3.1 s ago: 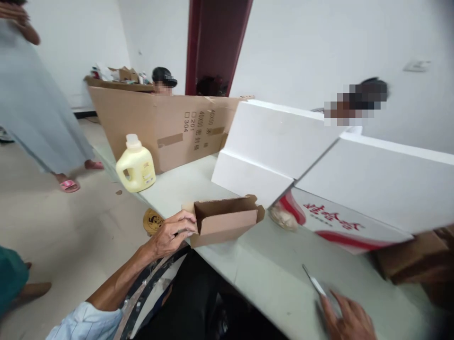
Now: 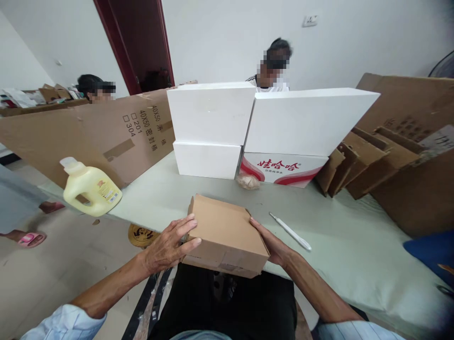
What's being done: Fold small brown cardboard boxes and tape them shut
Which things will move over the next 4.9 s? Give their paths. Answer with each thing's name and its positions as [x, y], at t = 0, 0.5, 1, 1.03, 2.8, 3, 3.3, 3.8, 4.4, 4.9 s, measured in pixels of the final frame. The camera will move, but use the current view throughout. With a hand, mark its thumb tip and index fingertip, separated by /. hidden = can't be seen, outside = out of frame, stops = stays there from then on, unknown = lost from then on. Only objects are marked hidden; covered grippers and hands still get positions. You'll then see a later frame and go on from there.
small brown cardboard box: [226, 236] [218, 220] [216, 218] [216, 218] [212, 226] stops
white utility knife: [291, 232] [291, 232] [291, 232] [291, 232] [224, 216] [223, 216] [218, 216] [252, 215] [269, 228] [275, 229]
strip of clear tape: [231, 258] [221, 211] [219, 210] [218, 209] [217, 219] [217, 220] [218, 218] [230, 216] [231, 216] [223, 214]
left hand: [184, 245]/[201, 243] [191, 242]/[189, 201] [190, 238]/[189, 206] [190, 239]/[189, 206] [187, 247]/[187, 226] [187, 248]/[188, 226] [187, 247]/[188, 225] stops

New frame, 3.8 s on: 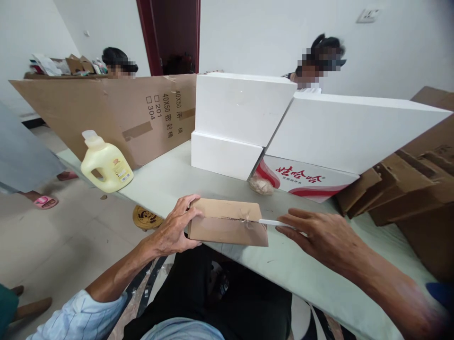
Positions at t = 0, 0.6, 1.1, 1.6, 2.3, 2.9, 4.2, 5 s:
white utility knife: [275, 224] [282, 239] [296, 248] [320, 265] stops
strip of clear tape: [245, 219] [245, 219] [238, 216] [237, 215] [263, 215] [291, 200] hidden hidden
left hand: [196, 238]/[203, 218] [194, 238]/[200, 219] [194, 238]/[200, 219] [195, 238]/[201, 220] [196, 237]/[203, 221] [194, 232]/[200, 216] [194, 229]/[199, 214] [195, 231]/[204, 208]
right hand: [280, 224]/[280, 228] [287, 237]/[285, 236] [250, 225]/[247, 210] [241, 219]/[236, 220] [265, 212]/[258, 214] [299, 199]/[290, 199] [259, 186]/[259, 179] [266, 195]/[262, 188]

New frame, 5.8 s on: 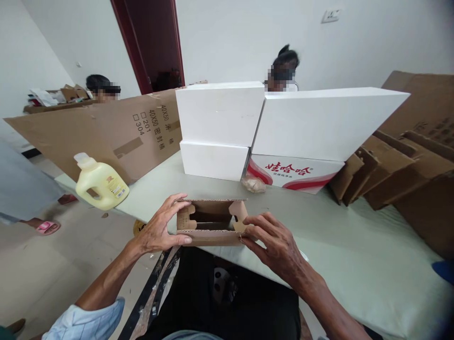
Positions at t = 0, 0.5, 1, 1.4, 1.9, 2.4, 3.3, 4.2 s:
small brown cardboard box: [211, 223] [211, 221] [211, 221] [215, 219] [223, 219] [224, 218] [219, 212] [219, 209]
left hand: [191, 238]/[192, 204] [186, 216]/[192, 201] [185, 233]/[195, 208] [177, 243]/[182, 202] [188, 235]/[179, 198] [192, 230]/[176, 197] [190, 198]/[182, 188] [188, 201]/[182, 190]
right hand: [243, 233]/[244, 237] [241, 237]/[239, 243] [241, 238]/[242, 245] [244, 234]/[245, 233] [250, 230]/[255, 218] [250, 231]/[265, 205] [250, 217]/[249, 220] [264, 227]/[260, 232]

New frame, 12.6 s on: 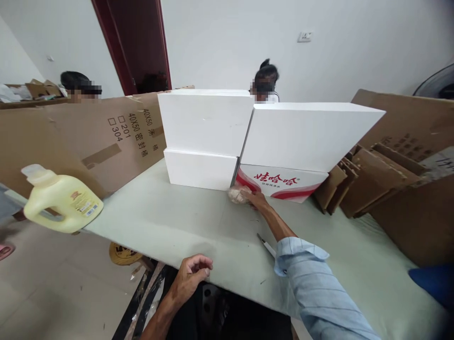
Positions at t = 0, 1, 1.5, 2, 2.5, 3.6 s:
crumpled ball of clear tape: hidden [228, 230] [219, 297] outside outside outside
left hand: [209, 271]/[212, 267] [214, 246]/[206, 230] [209, 331]/[204, 270] outside/[189, 292] outside/[186, 321] outside

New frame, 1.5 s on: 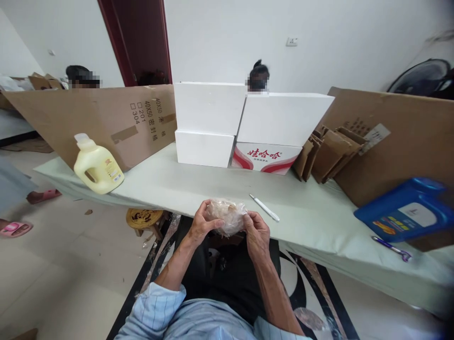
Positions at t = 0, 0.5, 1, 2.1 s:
crumpled ball of clear tape: [227, 217] [221, 228] [215, 236] [224, 259]
left hand: [223, 221]/[216, 203] [218, 241]/[210, 204] [216, 248]/[210, 214] [223, 268]/[215, 234]
right hand: [244, 213]/[241, 216] [242, 226]/[241, 236] [235, 225]/[235, 240] [237, 232]/[245, 253]

